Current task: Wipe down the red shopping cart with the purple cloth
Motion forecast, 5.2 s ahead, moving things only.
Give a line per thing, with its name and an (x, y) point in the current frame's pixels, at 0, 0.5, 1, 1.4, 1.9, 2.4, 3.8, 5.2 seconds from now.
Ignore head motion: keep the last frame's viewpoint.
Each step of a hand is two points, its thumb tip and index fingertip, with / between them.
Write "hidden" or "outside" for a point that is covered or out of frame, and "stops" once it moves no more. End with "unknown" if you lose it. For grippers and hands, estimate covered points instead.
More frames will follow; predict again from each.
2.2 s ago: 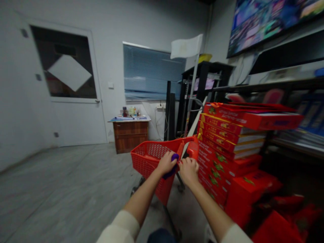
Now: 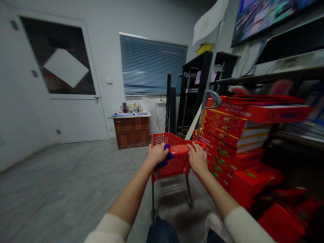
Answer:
red shopping cart: (173, 157) (172, 158) (169, 158) (167, 157) (167, 156) (166, 156) (163, 159) (155, 166)
purple cloth: (166, 156) (166, 152) (160, 150) (157, 149) (155, 150) (170, 155) (145, 162) (137, 159)
left hand: (168, 148)/(165, 148) (176, 148)/(172, 145) (167, 146)/(164, 143) (160, 144)/(160, 140) (159, 146)/(160, 141) (170, 156)/(173, 148) (154, 165)/(160, 159) (147, 159)/(146, 153)
right hand: (189, 151)/(188, 145) (186, 153)/(185, 147) (184, 153)/(182, 147) (182, 155)/(180, 147) (181, 156)/(187, 148) (179, 157)/(182, 149) (166, 160)/(158, 153) (169, 163)/(169, 163)

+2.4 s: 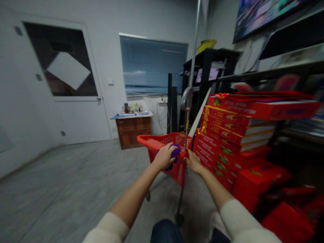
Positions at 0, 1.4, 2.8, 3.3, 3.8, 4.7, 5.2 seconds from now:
red shopping cart: (169, 155) (166, 158) (159, 166) (158, 166) (159, 165) (158, 162) (159, 160)
purple cloth: (173, 155) (148, 162) (140, 159) (141, 159) (151, 163) stops
left hand: (173, 155)/(176, 147) (158, 165)/(163, 158) (150, 159)/(149, 152) (149, 158)/(148, 152) (156, 160)/(155, 156) (160, 162)/(158, 158) (159, 160)/(157, 155)
right hand: (182, 156)/(185, 148) (169, 159)/(161, 153) (172, 162)/(172, 162) (173, 163)/(173, 162) (177, 167)/(177, 167) (179, 172)/(177, 171) (178, 171)/(179, 171)

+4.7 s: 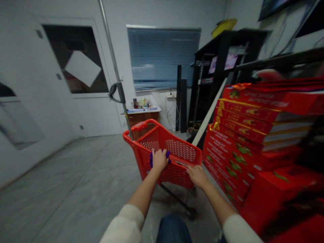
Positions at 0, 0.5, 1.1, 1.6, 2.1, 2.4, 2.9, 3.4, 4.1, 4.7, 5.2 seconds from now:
red shopping cart: (166, 157) (167, 156) (165, 152) (166, 152) (166, 150) (167, 149) (166, 147) (169, 147) stops
purple cloth: (160, 159) (159, 157) (160, 159) (162, 159) (163, 159) (173, 167) (167, 167) (162, 166) (161, 171) (158, 170) (162, 169)
left hand: (168, 158)/(167, 153) (167, 156)/(165, 151) (169, 158)/(168, 152) (171, 159)/(170, 152) (173, 160)/(172, 153) (174, 167)/(176, 158) (174, 169)/(174, 162) (171, 168)/(172, 162) (171, 169)/(169, 161) (160, 167)/(160, 160) (168, 167)/(166, 160)
right hand: (188, 169)/(186, 168) (187, 168)/(188, 167) (186, 172)/(185, 170) (189, 171)/(188, 167) (185, 170)/(186, 166) (180, 171)/(182, 168) (183, 169)/(185, 168) (179, 170)/(181, 169) (176, 170)/(177, 171) (173, 169)/(172, 168) (174, 169)/(174, 167)

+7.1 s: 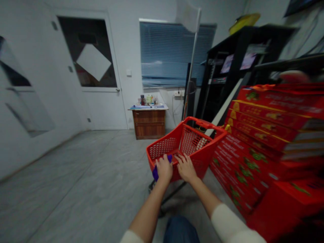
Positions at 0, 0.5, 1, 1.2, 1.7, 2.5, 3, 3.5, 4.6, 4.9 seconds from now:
red shopping cart: (182, 151) (183, 154) (185, 155) stops
purple cloth: (160, 169) (154, 166) (156, 169) (156, 168) (155, 168) (173, 163) (176, 161) (178, 160) (189, 162) (188, 162)
left hand: (169, 161)/(166, 157) (163, 158)/(158, 156) (163, 159)/(163, 156) (165, 156)/(164, 156) (161, 156)/(159, 155) (180, 155)/(178, 153) (186, 154)/(183, 152) (188, 152)/(185, 150) (196, 150)/(194, 148) (194, 151)/(193, 149)
right hand: (178, 164)/(176, 157) (182, 158)/(181, 155) (182, 160)/(180, 155) (181, 160)/(179, 156) (193, 156)/(191, 153) (190, 157)/(187, 155) (205, 156)/(202, 152) (202, 155)/(199, 151) (212, 157)/(208, 152) (218, 159)/(214, 151)

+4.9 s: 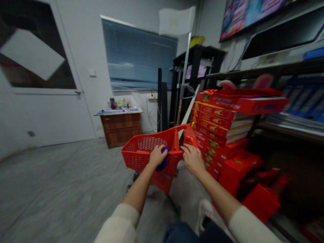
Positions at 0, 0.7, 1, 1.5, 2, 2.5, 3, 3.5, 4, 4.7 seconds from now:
red shopping cart: (159, 157) (162, 160) (162, 161) (159, 163) (160, 163) (159, 166) (157, 166) stops
purple cloth: (162, 161) (161, 161) (167, 163) (152, 162) (145, 168) (133, 173) (131, 173) (147, 160) (147, 158) (143, 164)
left hand: (166, 150)/(166, 148) (166, 150)/(166, 149) (172, 153)/(172, 150) (156, 153)/(158, 152) (153, 157)/(154, 155) (147, 162)/(146, 159) (146, 161)/(144, 158) (157, 157)/(156, 153) (158, 155)/(156, 151) (152, 155)/(152, 150)
right hand: (185, 152)/(182, 146) (183, 155)/(180, 148) (180, 157)/(177, 148) (166, 165)/(163, 153) (179, 151)/(177, 144) (173, 153)/(171, 147) (170, 154)/(167, 146) (168, 155)/(167, 147) (168, 156)/(166, 147) (177, 156)/(173, 150)

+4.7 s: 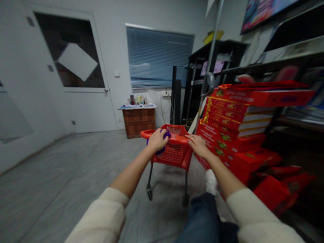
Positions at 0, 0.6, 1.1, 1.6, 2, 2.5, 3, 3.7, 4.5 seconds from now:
red shopping cart: (171, 146) (168, 144) (167, 142) (168, 142) (166, 142) (165, 144) (165, 143) (163, 145) (162, 144)
purple cloth: (161, 142) (159, 140) (155, 137) (153, 143) (149, 144) (148, 150) (150, 151) (146, 157) (147, 144)
left hand: (168, 136)/(168, 133) (165, 134)/(165, 131) (161, 137)/(162, 133) (163, 137)/(162, 135) (157, 146)/(159, 141) (159, 151)/(162, 148) (160, 151)/(164, 146) (153, 156)/(157, 151) (155, 144)/(157, 139)
right hand: (189, 140)/(185, 136) (182, 140)/(186, 132) (175, 144)/(178, 135) (166, 145)/(166, 138) (167, 150)/(162, 139) (169, 146)/(162, 141) (170, 149)/(162, 140) (173, 151)/(167, 143) (178, 154)/(173, 146)

